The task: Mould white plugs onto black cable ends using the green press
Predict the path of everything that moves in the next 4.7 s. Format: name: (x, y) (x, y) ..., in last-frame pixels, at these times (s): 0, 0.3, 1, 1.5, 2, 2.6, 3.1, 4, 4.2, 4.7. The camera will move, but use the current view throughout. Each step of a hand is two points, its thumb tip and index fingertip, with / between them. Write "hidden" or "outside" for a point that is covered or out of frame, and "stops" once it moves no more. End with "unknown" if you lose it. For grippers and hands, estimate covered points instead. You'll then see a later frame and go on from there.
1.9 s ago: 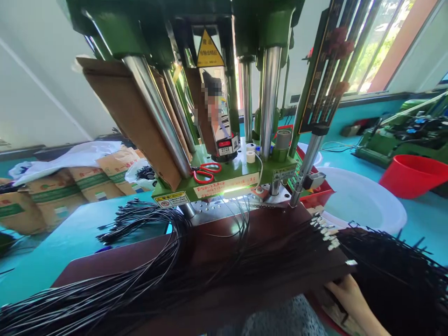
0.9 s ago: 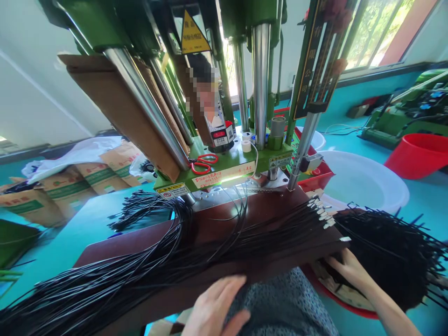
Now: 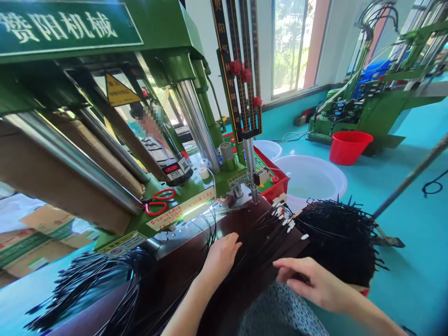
bunch of black cables with white connectors: (242, 241) (247, 233) (257, 234) (257, 230) (277, 221) (276, 216) (280, 215) (269, 224) (275, 240) (283, 259)
left hand: (238, 242)/(239, 244) (239, 240)/(239, 247) (245, 247)/(249, 242) (247, 246)/(246, 254) (282, 228)/(280, 232) (274, 217)/(268, 220) (278, 218)/(276, 226) (273, 224)/(274, 225) (284, 245)/(291, 248) (296, 242)/(298, 248)
right hand: (289, 288)/(272, 270) (252, 222)/(251, 221) (259, 223)/(255, 216) (269, 225)/(257, 223) (280, 225)/(269, 210) (284, 212)/(278, 225) (290, 204)/(283, 202) (282, 210)/(267, 208) (282, 213)/(268, 193) (278, 229)/(257, 221)

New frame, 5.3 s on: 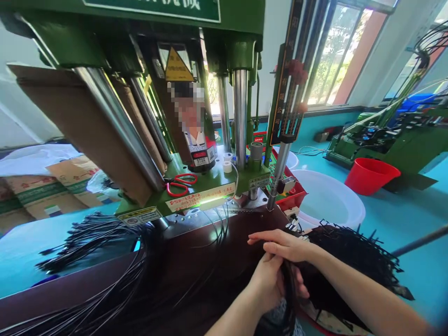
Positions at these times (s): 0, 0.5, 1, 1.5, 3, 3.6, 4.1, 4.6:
bunch of black cables with white connectors: (286, 275) (264, 266) (268, 273) (276, 273) (269, 274) (268, 271) stops
metal connector jig bar: hidden (240, 207) (263, 222) (277, 234) (274, 235) (271, 236) (274, 233) (273, 236)
left hand: (282, 245)/(291, 252) (264, 244)/(272, 251) (275, 253)/(277, 258) (292, 263)/(285, 270) (272, 245)/(268, 250) (278, 247)/(270, 254) (263, 238)/(261, 248) (270, 241)/(267, 255)
right hand: (265, 247)/(249, 238) (255, 214)/(247, 211) (285, 249)/(274, 233) (291, 249)/(281, 239) (290, 253)/(278, 243) (288, 258)/(278, 244) (292, 254)/(281, 242) (292, 255)/(279, 245)

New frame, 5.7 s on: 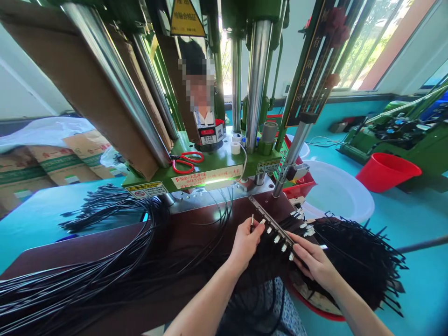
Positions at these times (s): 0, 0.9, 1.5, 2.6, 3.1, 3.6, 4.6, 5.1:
bunch of black cables with white connectors: (262, 255) (258, 256) (255, 255) (247, 240) (246, 231) stops
bunch of black cables with moulded plugs: (225, 213) (225, 213) (225, 213) (221, 205) (221, 199) (219, 197) (225, 200) (222, 194)
metal connector jig bar: (274, 224) (268, 229) (263, 228) (243, 218) (241, 214) stops
left hand: (266, 223)/(259, 231) (253, 221)/(251, 234) (255, 223)/(249, 234) (217, 196)/(208, 187) (218, 194)/(213, 192) (216, 196)/(211, 192) (225, 191)/(229, 188) (224, 186)/(225, 180)
right hand: (293, 244)/(281, 232) (291, 246)/(279, 235) (289, 245)/(277, 236) (263, 214)/(258, 217) unknown

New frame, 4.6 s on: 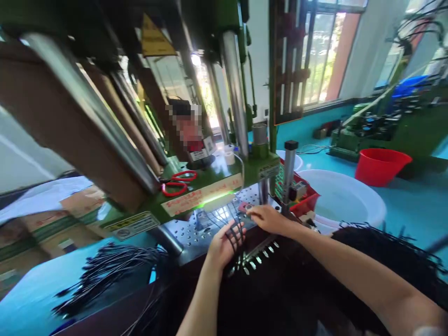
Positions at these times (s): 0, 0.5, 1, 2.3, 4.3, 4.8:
bunch of black cables with white connectors: (267, 273) (267, 273) (267, 273) (267, 273) (237, 228) (233, 229)
bunch of black cables with moulded plugs: (233, 235) (232, 230) (235, 229) (80, 302) (90, 297) (90, 297)
metal connector jig bar: (259, 248) (259, 248) (259, 248) (259, 248) (227, 209) (221, 210)
metal connector jig bar: (224, 213) (223, 209) (223, 205) (241, 235) hidden hidden
left hand: (232, 225)/(235, 220) (230, 221)/(229, 213) (236, 223)/(241, 224) (96, 284)/(94, 291) (221, 209)/(224, 212) unknown

